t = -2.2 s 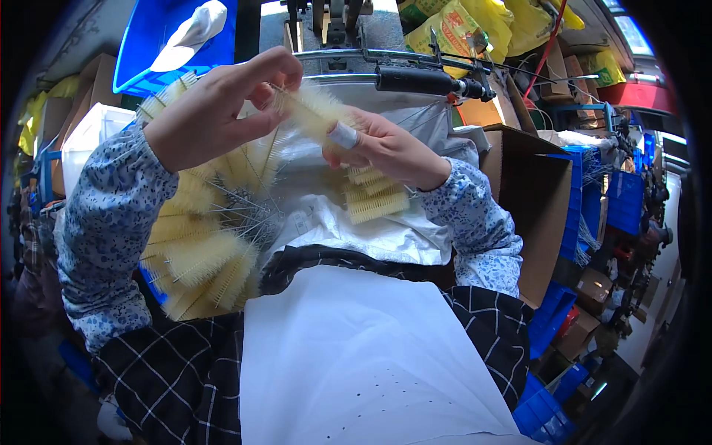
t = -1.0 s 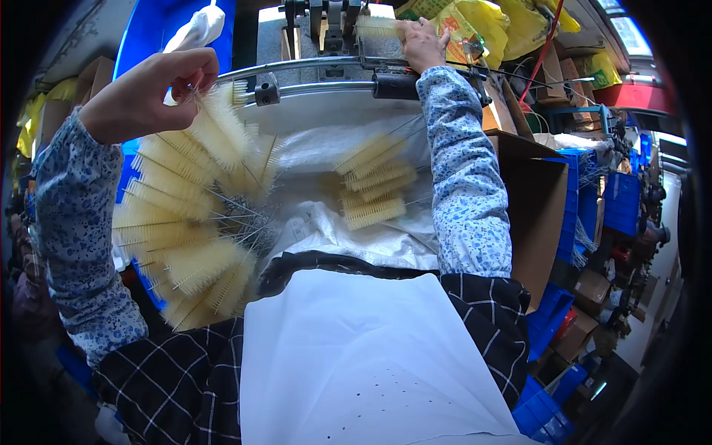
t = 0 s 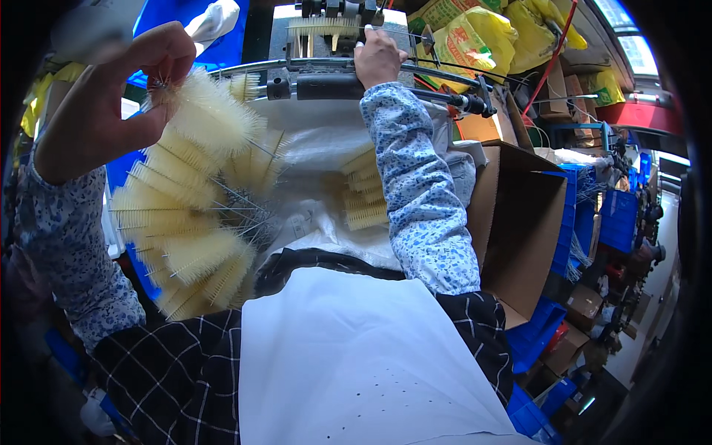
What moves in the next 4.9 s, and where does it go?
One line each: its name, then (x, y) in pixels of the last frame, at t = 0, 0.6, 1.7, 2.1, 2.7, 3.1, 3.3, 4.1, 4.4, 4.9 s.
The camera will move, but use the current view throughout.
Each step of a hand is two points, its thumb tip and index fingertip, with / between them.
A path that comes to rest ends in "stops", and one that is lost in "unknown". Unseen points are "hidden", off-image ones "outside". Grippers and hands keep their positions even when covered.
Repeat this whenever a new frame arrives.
yellow bottle brush: (325, 27) (390, 34) (371, 188) stops
yellow bottle brush: (211, 113) (195, 112) (395, 46) (385, 39) (386, 34) (391, 34) (374, 31) (348, 29) (391, 33) (399, 106)
yellow bottle brush: hidden hidden (189, 154) (189, 154) (189, 154) (191, 136) (188, 123) (191, 125) (191, 112) (270, 103)
sliding machine carriage with black cylinder: (332, 87) (406, 94) (410, 94) (410, 94) (410, 94) (407, 93) (389, 90) (360, 88) (407, 91) (407, 92)
left hand: (156, 103)/(177, 72) (141, 100)/(156, 53) (167, 119)/(172, 83) (162, 135)/(164, 111) (171, 147)/(170, 129) (153, 122)/(158, 109) (146, 121)/(152, 102) (143, 124)/(154, 98) (138, 101)/(149, 79) (217, 80)/(236, 59)
right hand: (361, 45)/(369, 31) (423, 53)/(427, 43) (408, 60)/(403, 43) (395, 50)/(391, 37) (407, 43)/(399, 24) (424, 55)/(434, 41) (408, 51)/(416, 39) (386, 49)/(391, 37) (436, 47)/(439, 39) (461, 99)/(452, 83)

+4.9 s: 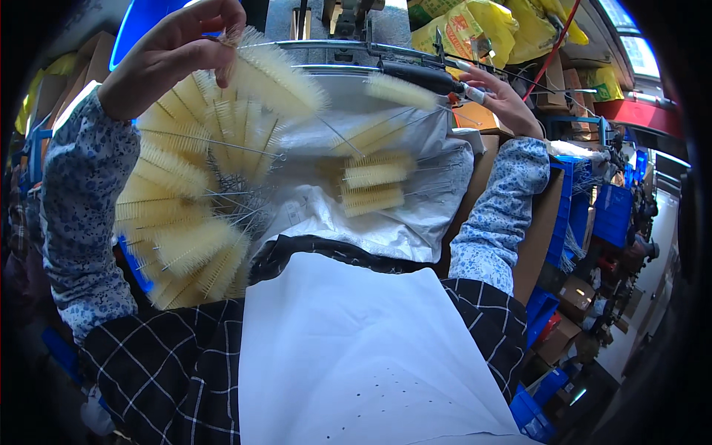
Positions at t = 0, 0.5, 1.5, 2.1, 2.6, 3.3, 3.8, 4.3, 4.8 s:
yellow bottle brush: (400, 91) (371, 149) (371, 149) (371, 149) (371, 149) (371, 149) hidden hidden hidden
yellow bottle brush: (278, 78) (391, 30) (384, 17) (377, 16) (316, 12) (403, 22) (387, 80) (367, 155) (367, 155)
yellow bottle brush: (175, 136) (175, 136) (188, 104) (183, 104) (189, 100) (222, 92) (318, 105) (384, 26) (382, 23)
sliding machine carriage with black cylinder: (417, 77) (417, 77) (417, 77) (390, 74) (319, 71) (414, 79) (408, 77) stops
left hand: (218, 55)/(238, 35) (161, 118)/(170, 84) (144, 99)/(165, 67) (129, 107)/(152, 66) (133, 100)/(160, 58) (145, 88)/(171, 47) (281, 104)/(302, 64) (127, 215)/(119, 167) (120, 231)/(114, 192)
right hand: (465, 87)/(455, 70) (408, 44)/(402, 30) (410, 30)/(401, 13) (410, 37)/(419, 23) (353, 30)/(360, 17) (452, 39)/(452, 30) (342, 116)/(320, 100) (405, 39)/(396, 26) (400, 35)/(389, 23)

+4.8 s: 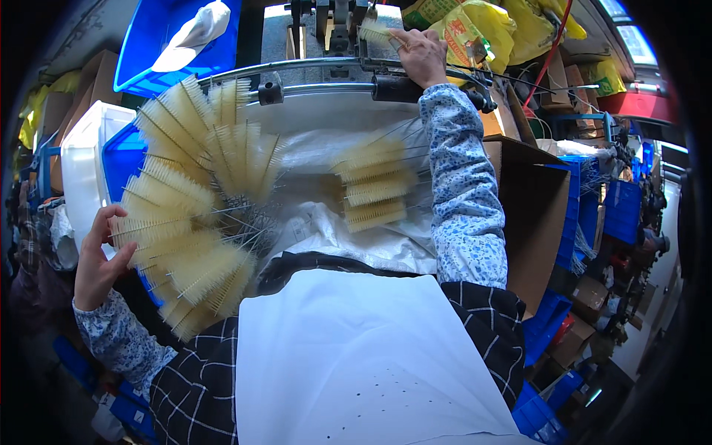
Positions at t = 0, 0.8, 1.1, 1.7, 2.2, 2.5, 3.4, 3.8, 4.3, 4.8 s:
yellow bottle brush: (379, 33) (380, 28) (340, 24) (360, 26) (403, 31) (365, 152) stops
yellow bottle brush: (152, 229) (119, 200) (111, 207) (130, 189) (202, 136) (301, 93) (380, 36) (384, 31) (393, 29) (336, 25)
yellow bottle brush: (180, 189) (180, 189) (180, 189) (180, 189) (180, 189) (180, 189) (180, 189) (189, 189) (154, 164) (151, 166)
sliding machine carriage with black cylinder: (406, 89) (396, 89) (355, 85) (380, 86) (416, 90) (409, 89) (409, 89) (409, 89) (407, 89) (347, 87)
left hand: (130, 252)/(123, 214) (62, 222)/(57, 179) (57, 225)/(51, 183) (74, 198)/(72, 157) (135, 139)/(147, 93) (249, 99)/(253, 72) (165, 180)/(174, 151) (159, 176)/(171, 152) (107, 164)/(115, 126) (112, 163)/(120, 126)
right hand: (399, 44)/(387, 33) (414, 48)/(421, 34) (379, 43)/(385, 32) (398, 45)/(404, 32) (462, 52)/(460, 44) (397, 92)/(380, 69) (399, 47)/(397, 35) (402, 42)/(393, 30) (425, 51)/(438, 34) (370, 44)/(378, 29)

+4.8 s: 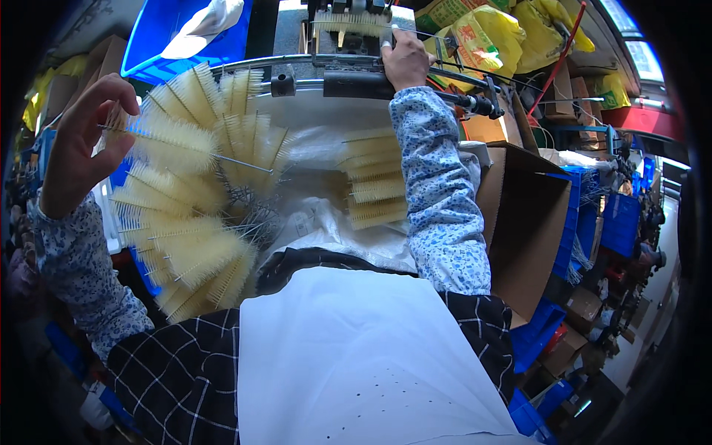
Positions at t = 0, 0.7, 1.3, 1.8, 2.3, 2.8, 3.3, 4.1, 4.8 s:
yellow bottle brush: (352, 23) (406, 32) (375, 154) stops
yellow bottle brush: (170, 142) (178, 138) (328, 97) (401, 44) (393, 38) (392, 29) (401, 29) (335, 21) (443, 51)
yellow bottle brush: (208, 258) (208, 258) (208, 258) (208, 258) (215, 244) (209, 228) (175, 219) (191, 217) (212, 185)
sliding machine carriage with black cylinder: (359, 85) (421, 91) (419, 92) (419, 92) (419, 92) (419, 92) (415, 91) (342, 84) (435, 97)
left hand: (120, 143)/(132, 105) (120, 132)/(132, 95) (269, 100)/(285, 69) (196, 299)/(199, 225) (190, 269)/(194, 239) (176, 244)/(175, 231) (108, 253)/(102, 244) (119, 252)/(110, 240) (137, 198)/(135, 179)
right hand: (385, 44)/(394, 30) (442, 50)/(445, 41) (433, 102)/(420, 75) (421, 56)/(412, 40) (412, 51)/(403, 37) (411, 38)/(399, 24) (432, 53)/(442, 39) (372, 43)/(380, 29) (488, 70)/(480, 62)

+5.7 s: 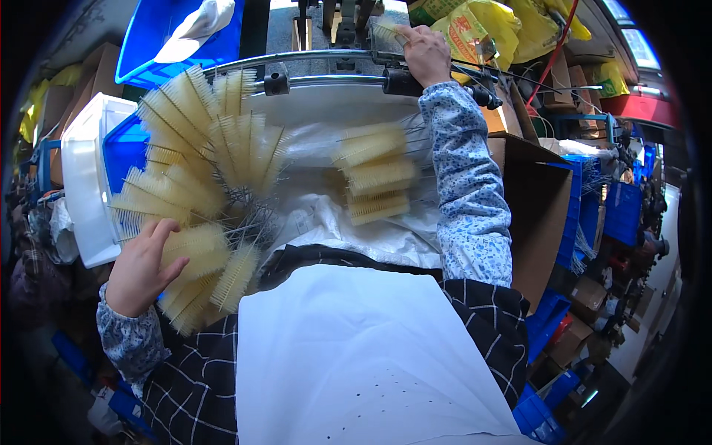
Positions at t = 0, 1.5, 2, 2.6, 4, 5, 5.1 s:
yellow bottle brush: (392, 32) (388, 24) (384, 21) (323, 18) (374, 169) stops
yellow bottle brush: (195, 243) (182, 224) (172, 222) (178, 211) (337, 73) (384, 21) (387, 20)
yellow bottle brush: (235, 278) (235, 278) (235, 278) (235, 278) (235, 278) (235, 278) (241, 261)
sliding machine carriage with black cylinder: (417, 83) (417, 83) (402, 82) (332, 79) (421, 84) stops
left hand: (178, 264)/(171, 229) (142, 251)/(136, 218) (129, 247)/(121, 211) (127, 239)/(122, 200) (236, 250)/(234, 202) (234, 296)/(245, 270) (224, 295)/(232, 268)
right hand: (407, 41)/(398, 30) (412, 32)/(405, 16) (420, 41)/(427, 27) (364, 34)/(371, 21) (353, 98)/(343, 81) (399, 26)/(384, 16) (405, 28)/(390, 16)

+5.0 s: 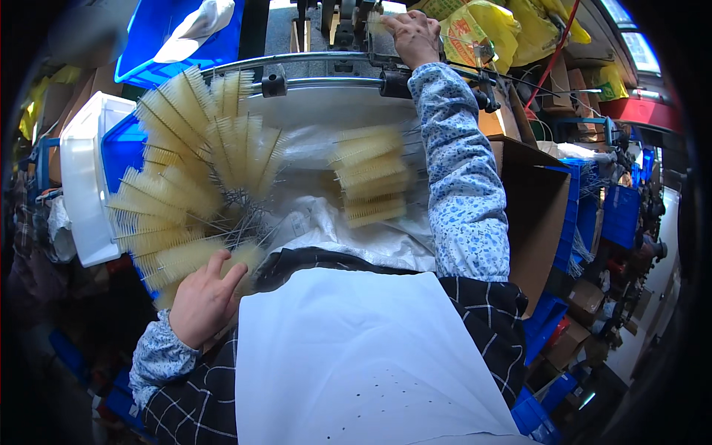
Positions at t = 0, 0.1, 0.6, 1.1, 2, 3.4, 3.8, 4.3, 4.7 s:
yellow bottle brush: (384, 23) (386, 22) (396, 25) (331, 19) (410, 28) (366, 161) stops
yellow bottle brush: (244, 264) (235, 261) (162, 213) (135, 220) (182, 175) (388, 32) (386, 24) (402, 27) (371, 21)
yellow bottle brush: (189, 258) (189, 258) (189, 258) (189, 258) (189, 258) (204, 252) (217, 255) (147, 253) (145, 250)
sliding machine carriage with black cylinder: (415, 86) (415, 86) (411, 86) (341, 81) (425, 89) (415, 87) (415, 87) (418, 87) (386, 82)
left hand: (229, 295)/(240, 269) (219, 294)/(227, 268) (142, 263)/(120, 225) (98, 277)/(81, 230) (114, 204)/(114, 167) (182, 270)/(183, 250) (198, 268)/(200, 257) (109, 281)/(103, 291) (105, 275)/(99, 286)
right hand: (399, 28)/(384, 18) (404, 30)/(390, 18) (430, 48)/(439, 33) (370, 38)/(378, 23) (465, 44)/(464, 34) (409, 44)/(399, 30) (405, 33)/(395, 20) (437, 50)/(450, 34) (405, 43)/(415, 29)

